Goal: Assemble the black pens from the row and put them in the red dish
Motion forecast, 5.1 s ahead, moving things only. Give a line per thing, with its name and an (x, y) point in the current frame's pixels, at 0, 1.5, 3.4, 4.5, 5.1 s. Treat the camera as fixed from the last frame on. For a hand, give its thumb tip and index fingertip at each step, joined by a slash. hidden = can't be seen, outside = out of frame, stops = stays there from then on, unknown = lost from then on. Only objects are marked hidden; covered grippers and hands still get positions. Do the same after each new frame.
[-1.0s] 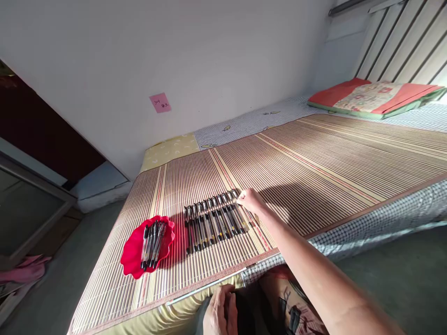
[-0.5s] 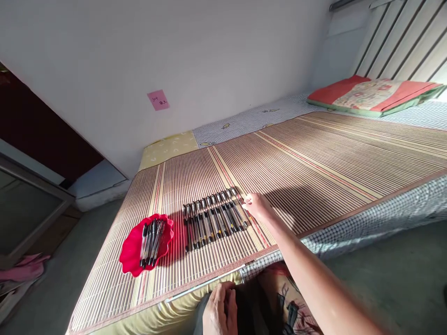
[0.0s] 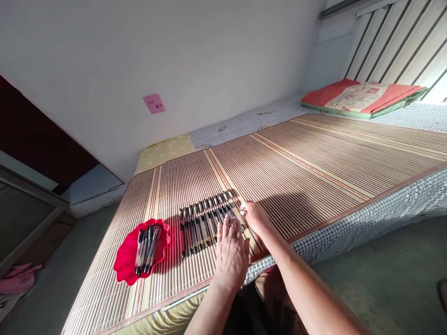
black pen with clear barrel: hidden hidden hidden (237, 277) (232, 298)
clear and black pen cap: hidden hidden hidden (240, 265) (238, 186)
right hand: (243, 212)/(239, 211) (242, 213)/(240, 213) outside (238, 256)/(240, 263) (235, 189)/(237, 186)

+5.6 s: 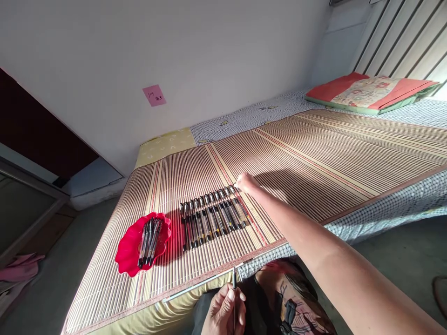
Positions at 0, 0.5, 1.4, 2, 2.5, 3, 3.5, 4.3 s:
black pen with clear barrel: (235, 288) (235, 288) (236, 289) (236, 289) (222, 275) (224, 274) (227, 276) (228, 274)
left hand: (233, 287)/(238, 295) (232, 289)/(241, 296) (233, 289)/(244, 298) (234, 287)/(244, 297) (226, 271)/(225, 286) (225, 271)/(227, 287) (226, 266)/(231, 288) (227, 270)/(233, 285)
right hand: (237, 185)/(237, 185) (237, 183)/(236, 184) (240, 184)/(237, 186) (240, 183)/(236, 184) (224, 232)/(225, 239) (218, 255)/(224, 260) (224, 250)/(226, 256) (227, 248)/(223, 253)

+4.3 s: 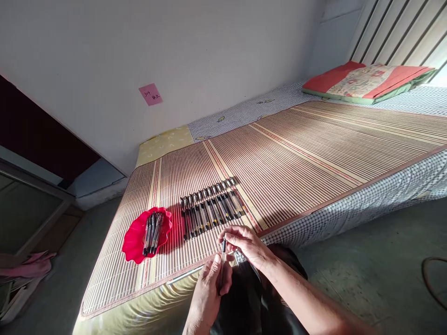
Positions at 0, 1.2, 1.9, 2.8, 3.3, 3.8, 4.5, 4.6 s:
black pen with clear barrel: (223, 258) hidden (245, 200) stops
thin pen refill: hidden (232, 259) (248, 200) stops
right hand: (222, 234)/(219, 240) (222, 229)/(225, 236) (237, 187)/(240, 188) (238, 195)/(239, 189) (238, 195)/(239, 190) (238, 194)/(239, 191) stops

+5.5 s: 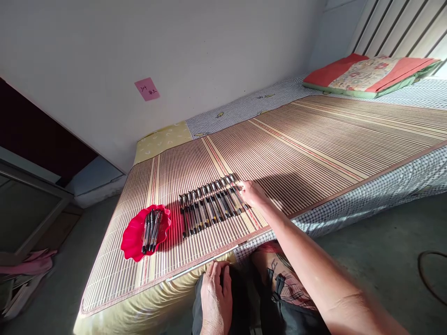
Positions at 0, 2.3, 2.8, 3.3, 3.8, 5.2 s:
black pen with clear barrel: hidden hidden (224, 274) (230, 269) (227, 270) (213, 261)
clear and black pen cap: hidden hidden (223, 251) (240, 236) (243, 170) (240, 176)
right hand: (243, 190)/(238, 185) (221, 285)/(229, 290) (223, 248)/(220, 254) (242, 223)/(241, 230) (240, 173)/(240, 171) (222, 203)/(223, 208)

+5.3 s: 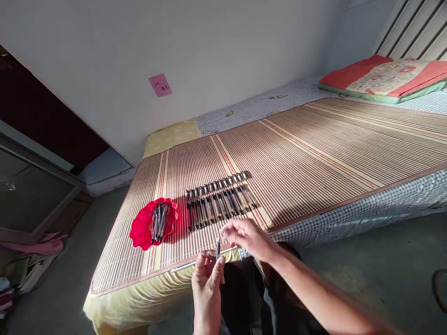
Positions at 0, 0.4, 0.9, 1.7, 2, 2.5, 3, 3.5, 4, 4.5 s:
black pen with clear barrel: (217, 256) (217, 273) (223, 273) (226, 275) (228, 276) (232, 288) (223, 252) (221, 250) (234, 259) (264, 198)
thin pen refill: hidden hidden hidden hidden hidden (242, 250) (242, 255) (234, 261) (235, 260) (266, 198)
left hand: (223, 256)/(217, 258) (227, 267)/(220, 269) (224, 269)/(230, 276) (229, 266)/(230, 281) (232, 270)/(232, 279) (233, 273)/(241, 292) (222, 245)/(231, 253) (223, 247)/(226, 260) (236, 254)/(238, 262) (222, 267)/(221, 263)
right hand: (222, 230)/(224, 235) (214, 254)/(218, 258) (220, 256)/(221, 261) (225, 248)/(224, 257) (227, 246)/(224, 257) (250, 220)/(246, 221) (248, 230)/(243, 232) (236, 242)/(231, 245) (230, 245)/(235, 247) (254, 182)/(256, 185)

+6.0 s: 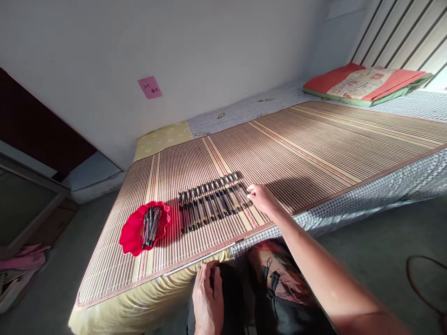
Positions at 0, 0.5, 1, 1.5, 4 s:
left hand: (217, 269)/(218, 266) (216, 269)/(219, 265) (217, 269)/(219, 266) (217, 268)/(219, 266) (141, 227)/(137, 231)
right hand: (250, 195)/(247, 192) (251, 195)/(247, 192) (251, 194)/(247, 192) (252, 194)/(246, 191) (220, 293)/(228, 294)

